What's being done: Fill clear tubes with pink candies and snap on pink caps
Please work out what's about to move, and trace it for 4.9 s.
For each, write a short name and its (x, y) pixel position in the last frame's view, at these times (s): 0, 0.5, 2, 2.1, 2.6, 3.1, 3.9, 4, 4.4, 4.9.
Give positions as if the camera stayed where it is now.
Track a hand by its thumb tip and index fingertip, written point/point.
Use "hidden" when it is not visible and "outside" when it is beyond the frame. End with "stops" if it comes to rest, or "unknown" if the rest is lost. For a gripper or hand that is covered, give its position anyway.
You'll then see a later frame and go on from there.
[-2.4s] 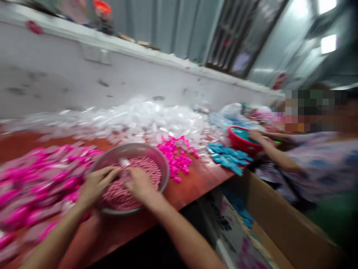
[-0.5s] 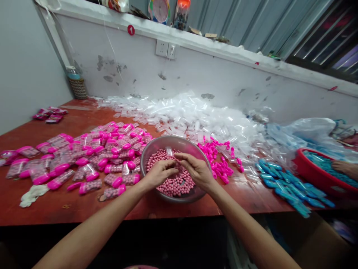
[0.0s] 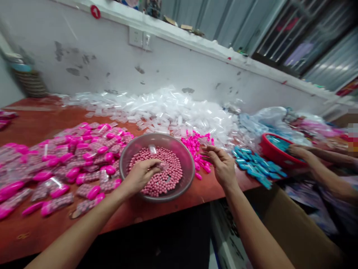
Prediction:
clear plastic tube: (162, 166) (159, 163) (153, 174) (155, 175) (156, 168) (155, 166) hidden hidden hidden hidden
pink cap: hidden hidden (156, 168) (159, 169) (160, 163) (158, 159) hidden hidden hidden hidden
right hand: (210, 154)/(207, 148) (200, 166)/(201, 165) (164, 176)/(161, 174) (166, 176)/(158, 169) (162, 175)/(161, 156) (155, 173)/(159, 153) (149, 151)/(154, 146) (149, 151)/(153, 146) (150, 152)/(144, 153) (161, 171)/(153, 161)

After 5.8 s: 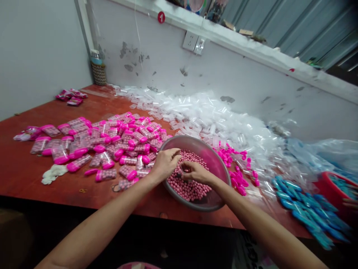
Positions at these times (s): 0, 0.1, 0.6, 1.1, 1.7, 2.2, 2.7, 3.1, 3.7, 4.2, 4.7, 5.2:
clear plastic tube: (185, 168) (185, 169) (195, 170) (199, 175) (197, 170) (197, 170) (197, 169) (202, 176) (194, 182) (198, 178) (193, 171) (176, 144)
pink cap: hidden hidden hidden hidden hidden hidden hidden (217, 168) (199, 179) (203, 177) (197, 166) (183, 138)
left hand: (181, 156)/(184, 151) (184, 159)/(186, 153) (201, 172)/(198, 173) (204, 182)/(205, 181) (203, 173)/(202, 167) (204, 173)/(202, 168) (198, 157)/(201, 167) (204, 178)/(204, 181) (192, 184)/(193, 189) (201, 182)/(201, 186) (199, 170)/(199, 172) (184, 145)/(180, 139)
right hand: (183, 177)/(180, 171) (186, 176)/(184, 168) (199, 177)/(198, 169) (204, 183)/(201, 175) (214, 179)/(212, 173) (242, 188)/(241, 187) (238, 194)/(237, 193) (222, 178)/(218, 169) (203, 187)/(204, 189) (205, 181)/(199, 168) (192, 177)/(201, 160) (215, 177)/(226, 160)

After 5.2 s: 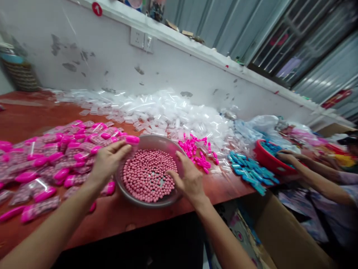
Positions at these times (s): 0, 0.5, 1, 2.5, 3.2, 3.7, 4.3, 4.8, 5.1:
clear plastic tube: hidden hidden (201, 145) (162, 177) (146, 174) (154, 168) (154, 164) (156, 168) (158, 169)
left hand: (133, 148)/(132, 142) (140, 156)/(139, 149) (142, 160)/(141, 157) (144, 166)/(145, 169) (134, 163)/(137, 155) (153, 170)/(158, 167) (155, 166)/(156, 161) (158, 169)/(158, 163) (159, 169)/(161, 164)
right hand: (171, 171)/(178, 152) (212, 154)/(211, 154) (204, 148)/(206, 147) (164, 178)/(161, 172) (144, 183)/(142, 178) (158, 176)/(155, 163) (183, 167)/(182, 159) (203, 163)/(205, 161) (197, 162)/(193, 157)

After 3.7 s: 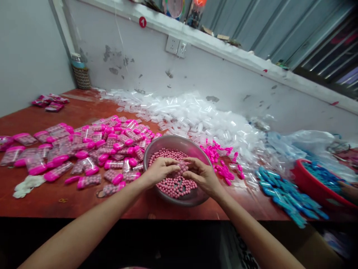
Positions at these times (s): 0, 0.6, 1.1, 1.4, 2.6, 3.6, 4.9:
clear plastic tube: (182, 167) (182, 163) (184, 167) (186, 168) (181, 180) (182, 179) hidden
pink cap: hidden hidden hidden (221, 165) (186, 178) (188, 178) hidden
left hand: (181, 168)/(185, 167) (184, 164)/(184, 161) (186, 168)/(185, 163) (188, 168)/(188, 164) (184, 179)/(189, 181) (185, 178)/(193, 170) (193, 157)/(194, 138)
right hand: (185, 174)/(183, 162) (210, 172)/(209, 163) (226, 172)/(228, 170) (224, 169)/(219, 163) (191, 184)/(185, 176) (189, 176)/(185, 171) (205, 150)/(202, 149)

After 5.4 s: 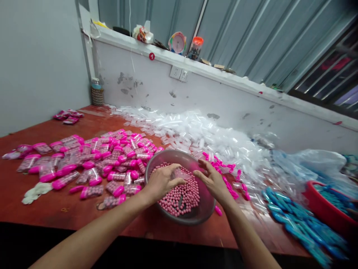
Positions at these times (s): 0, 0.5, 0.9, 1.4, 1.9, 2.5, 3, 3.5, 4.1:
clear plastic tube: (189, 176) (180, 191) (180, 191) (180, 191) (181, 192) (167, 183) (184, 178) (186, 183) (190, 183)
clear plastic tube: (201, 167) (190, 171) (182, 174) (181, 165) (173, 173) (174, 170) stops
left hand: (185, 181)/(182, 166) (178, 174)/(174, 161) (181, 169)/(177, 158) (174, 176)/(175, 153) (168, 176)/(172, 169) (163, 171)/(166, 163) (184, 182)/(188, 182) (184, 182)/(184, 178) (187, 185)/(186, 180)

